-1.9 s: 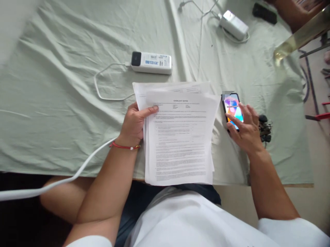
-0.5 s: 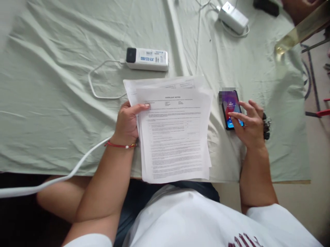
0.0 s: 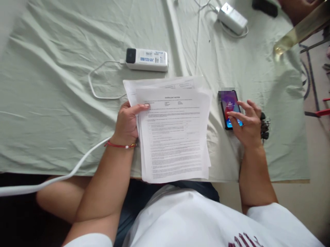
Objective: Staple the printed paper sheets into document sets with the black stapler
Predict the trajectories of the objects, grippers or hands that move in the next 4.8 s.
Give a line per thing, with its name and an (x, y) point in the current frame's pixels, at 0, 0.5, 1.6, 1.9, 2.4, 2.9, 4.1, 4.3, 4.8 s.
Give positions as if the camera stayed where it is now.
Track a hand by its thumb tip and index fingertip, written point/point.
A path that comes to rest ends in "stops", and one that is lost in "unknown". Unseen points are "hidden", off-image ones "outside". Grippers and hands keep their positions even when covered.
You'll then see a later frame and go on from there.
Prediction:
stack of printed paper sheets: (172, 131) (172, 131) (175, 130) (172, 129) (181, 128) (186, 129) (180, 132) (181, 133) (197, 116)
left hand: (153, 105)/(147, 97) (153, 105)/(147, 97) (154, 103)/(149, 97) (150, 99)/(146, 96) (142, 94)/(140, 95) (140, 90)/(143, 98) (143, 96)/(143, 98) (141, 93)/(142, 99) (143, 99)/(140, 98)
right hand: (231, 116)/(227, 115) (231, 115)/(228, 114) (200, 121)/(197, 116) (201, 121)/(205, 119) (219, 116)/(222, 128) (221, 115)/(222, 118) (209, 119)/(214, 111) (209, 119)/(210, 117) (239, 109)/(242, 104)

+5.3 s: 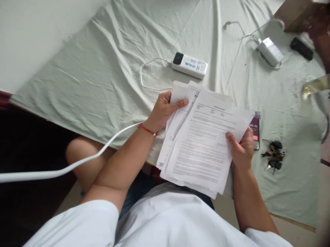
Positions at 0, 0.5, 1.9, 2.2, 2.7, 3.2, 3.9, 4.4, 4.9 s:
stack of printed paper sheets: (204, 139) (218, 128) (202, 135) (202, 133) (224, 129) (210, 133) (209, 134) (209, 134) (206, 136)
left hand: (190, 101)/(186, 99) (183, 92)/(181, 97) (185, 91)/(180, 95) (182, 87)/(176, 97) (186, 92)/(181, 96) unknown
right hand: (228, 132)/(236, 126) (251, 131)/(258, 127) (225, 133)/(224, 131) (229, 132)/(230, 130) (253, 133)/(262, 125) (233, 130)/(239, 126) (239, 131)/(244, 127) (243, 130)/(247, 131) unknown

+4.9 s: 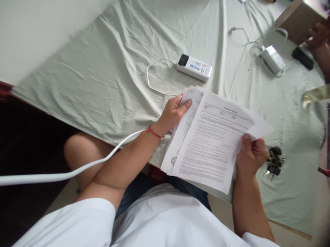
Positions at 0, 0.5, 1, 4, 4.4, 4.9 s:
stack of printed paper sheets: (209, 139) (208, 138) (207, 142) (210, 182) (205, 172) (205, 182)
left hand: (196, 99)/(194, 104) (193, 96)/(190, 106) (205, 112)/(199, 111) (190, 170)/(192, 159) (194, 164)/(196, 152) (201, 170)/(200, 159)

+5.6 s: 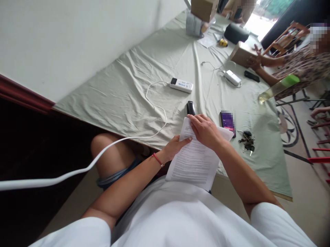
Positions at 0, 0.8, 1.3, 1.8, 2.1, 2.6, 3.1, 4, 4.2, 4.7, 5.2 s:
stack of printed paper sheets: (197, 152) (194, 154) (199, 155) (201, 148) (201, 149) (200, 150) (200, 145) (200, 135) (198, 138) (195, 133) (196, 133)
left hand: (194, 138)/(194, 139) (189, 134)/(190, 138) (190, 132)/(193, 133) (190, 131)/(189, 131) (190, 131)/(190, 131) (189, 132)/(192, 132) unknown
right hand: (191, 123)/(184, 116) (193, 122)/(189, 121) (198, 121)/(196, 124) (199, 118)/(197, 121) (197, 106)/(195, 105) (185, 104)/(183, 100) (186, 102)/(187, 98) (215, 130)/(213, 127) (212, 130)/(210, 128) (212, 130)/(214, 130) (213, 130)/(215, 131)

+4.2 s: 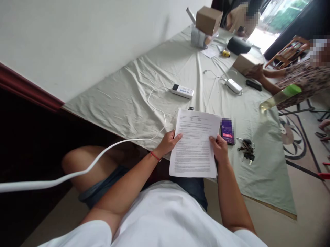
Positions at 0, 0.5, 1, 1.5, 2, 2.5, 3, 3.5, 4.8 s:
stack of printed paper sheets: (195, 143) (192, 138) stops
left hand: (185, 132)/(184, 132) (182, 129)/(182, 128) (182, 131)/(183, 131) (181, 131)/(181, 129) (180, 130)/(181, 128) (181, 130)/(181, 127) (181, 129)/(181, 127) (182, 129)/(181, 126) (180, 126)/(180, 127)

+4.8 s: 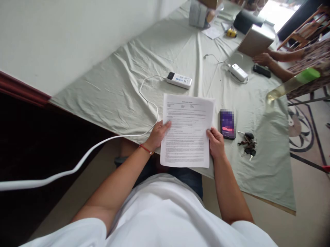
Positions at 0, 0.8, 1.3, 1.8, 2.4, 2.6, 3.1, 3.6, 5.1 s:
stack of printed paper sheets: (187, 131) (186, 129) (188, 128) (190, 128) (193, 127) (189, 129) (189, 128) (191, 128) (200, 126)
left hand: (173, 121)/(175, 122) (169, 117)/(168, 125) (169, 116)/(169, 124) (170, 116)/(171, 122) (176, 106)/(177, 112) (177, 109)/(178, 112) (177, 108)/(178, 111) (175, 107)/(176, 111) (175, 108)/(176, 107)
right hand: (206, 130)/(204, 130) (208, 129)/(204, 134) (209, 128)/(208, 132) (210, 129)/(210, 134) (214, 129)/(211, 134) (211, 130)/(208, 134) (208, 129)/(210, 132) (214, 129)/(213, 132) (225, 128)/(229, 129)

